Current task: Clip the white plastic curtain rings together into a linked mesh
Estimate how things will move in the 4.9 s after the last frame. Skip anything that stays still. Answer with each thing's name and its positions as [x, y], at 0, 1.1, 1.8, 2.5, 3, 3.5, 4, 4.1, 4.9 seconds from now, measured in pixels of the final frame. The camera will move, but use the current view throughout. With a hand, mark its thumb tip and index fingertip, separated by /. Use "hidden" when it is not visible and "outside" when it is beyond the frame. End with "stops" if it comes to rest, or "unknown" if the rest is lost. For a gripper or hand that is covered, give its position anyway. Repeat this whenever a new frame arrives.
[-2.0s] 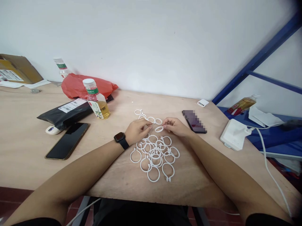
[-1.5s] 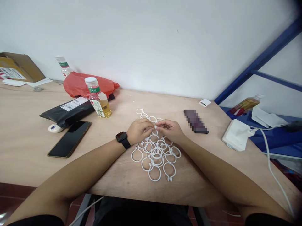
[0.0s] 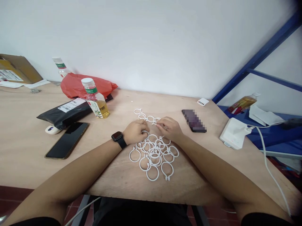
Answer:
white plastic curtain ring: [145, 134] [153, 126] [152, 128] [153, 125] hidden hidden hidden hidden hidden
white plastic curtain ring: hidden hidden hidden [147, 135] [150, 129] [150, 129] [152, 128] [152, 128] [154, 123]
left hand: [145, 133]/[149, 134] [152, 129]/[153, 127] [152, 129]/[152, 129] [146, 134]/[149, 133] [147, 125]/[150, 125] [147, 126]/[149, 127] [151, 130]/[152, 126] [152, 129]/[152, 127] [155, 137]/[156, 137]
right hand: [157, 125]/[155, 125] [155, 127]/[151, 124] [154, 128]/[152, 127] [156, 126]/[153, 126] [155, 129]/[152, 127] [152, 133]/[150, 130] [154, 129]/[151, 128] [154, 129]/[151, 128] [158, 123]/[154, 122]

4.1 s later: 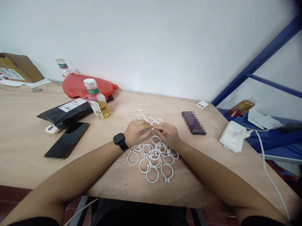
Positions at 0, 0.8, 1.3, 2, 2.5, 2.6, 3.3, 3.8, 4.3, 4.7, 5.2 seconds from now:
white plastic curtain ring: [156, 140] [156, 140] [153, 141] [151, 123] [154, 128] [154, 128] [149, 125] hidden hidden hidden hidden
white plastic curtain ring: hidden hidden hidden hidden hidden hidden [161, 131] [156, 130] [152, 130] [152, 127] [144, 124]
left hand: [152, 131]/[153, 128] [155, 138]/[156, 138] [149, 144]/[155, 142] [152, 130]/[151, 130] [153, 130]/[153, 129] [152, 130]/[153, 130] [146, 122]/[149, 122] [152, 131]/[154, 128] [152, 129]/[153, 129] [151, 127]/[151, 127] [146, 121]/[147, 119]
right hand: [155, 130]/[152, 129] [158, 124]/[154, 123] [159, 126]/[155, 126] [157, 128]/[155, 127] [156, 130]/[153, 130] [156, 130]/[153, 130] [161, 138]/[164, 137] [156, 128]/[155, 129] [154, 129]/[151, 128] [155, 127]/[151, 126] [152, 139]/[145, 141]

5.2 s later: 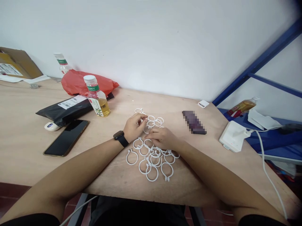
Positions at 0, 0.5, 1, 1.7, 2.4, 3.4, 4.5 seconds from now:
white plastic curtain ring: hidden [154, 147] [154, 133] [155, 127] [153, 130] [158, 123] hidden
white plastic curtain ring: hidden hidden hidden [159, 144] [159, 144] [159, 144] [156, 134]
left hand: [146, 119]/[147, 118] [150, 125]/[151, 125] [151, 128]/[154, 126] [154, 131]/[152, 129] [154, 131]/[153, 130] [152, 132]/[153, 130] [153, 130]/[157, 128]
right hand: [152, 138]/[145, 139] [153, 149]/[148, 141] [153, 133]/[152, 137] [157, 130]/[155, 123] [156, 130]/[154, 131] [160, 122]/[160, 124] [155, 130]/[153, 128]

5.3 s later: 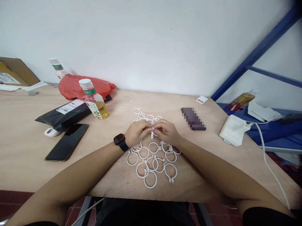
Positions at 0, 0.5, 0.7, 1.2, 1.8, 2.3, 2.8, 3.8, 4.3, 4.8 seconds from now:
white plastic curtain ring: [152, 133] [151, 133] [152, 133] [144, 125] hidden hidden hidden hidden hidden hidden
white plastic curtain ring: [137, 147] [137, 147] [137, 147] [137, 147] [148, 129] [150, 127] [151, 126] [155, 122] hidden hidden
white plastic curtain ring: [153, 148] [153, 148] [153, 148] [153, 148] [153, 148] [153, 148] [153, 148] [154, 136] [152, 126] [152, 127]
left hand: [154, 130]/[151, 130] [154, 129]/[151, 130] [154, 130]/[151, 130] [144, 119]/[146, 117] [149, 123]/[150, 122] [151, 128]/[153, 122] [152, 128]/[152, 124] [153, 141]/[154, 141] [152, 130]/[153, 128] [152, 128]/[153, 126]
right hand: [154, 130]/[153, 130] [154, 129]/[152, 130] [154, 130]/[154, 132] [146, 137]/[144, 136] [151, 130]/[149, 129] [152, 127]/[151, 124] [153, 126]/[149, 124] [157, 122]/[155, 121] [156, 124]/[154, 124] [154, 127]/[151, 127]

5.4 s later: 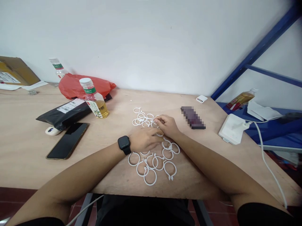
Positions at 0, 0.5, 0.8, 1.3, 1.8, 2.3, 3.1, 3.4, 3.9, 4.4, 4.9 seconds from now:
white plastic curtain ring: [166, 144] [161, 140] [160, 136] [153, 124] [155, 125] [153, 125] [148, 122] hidden hidden hidden hidden
white plastic curtain ring: [144, 150] [144, 150] [144, 150] [144, 150] [144, 150] [144, 150] [144, 150] [146, 146] [152, 127] stops
left hand: [158, 142]/[165, 141] [158, 143]/[161, 143] [158, 138]/[158, 139] [151, 127]/[154, 124] [152, 127]/[154, 125] [151, 125]/[153, 124] [149, 122]/[149, 121] [147, 120]/[148, 120] [149, 124]/[151, 123] [151, 125]/[152, 125] [151, 126]/[153, 123]
right hand: [155, 120]/[154, 121] [156, 120]/[155, 121] [157, 119]/[155, 121] [157, 121]/[154, 121] [156, 122]/[154, 119] [154, 125]/[152, 124] [140, 150]/[142, 140] [144, 145]/[145, 143] [154, 124]/[152, 125] stops

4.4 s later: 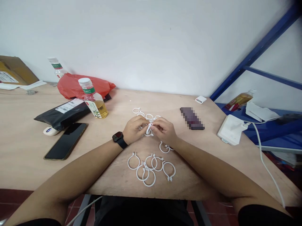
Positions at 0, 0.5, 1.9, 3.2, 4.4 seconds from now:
white plastic curtain ring: [149, 129] [151, 129] [151, 129] [152, 124] hidden
white plastic curtain ring: [165, 147] [165, 147] [165, 147] [165, 147] [154, 134]
right hand: [151, 126]/[150, 126] [153, 125]/[150, 125] [152, 128]/[151, 129] [157, 123]/[154, 122] [152, 129]/[155, 132]

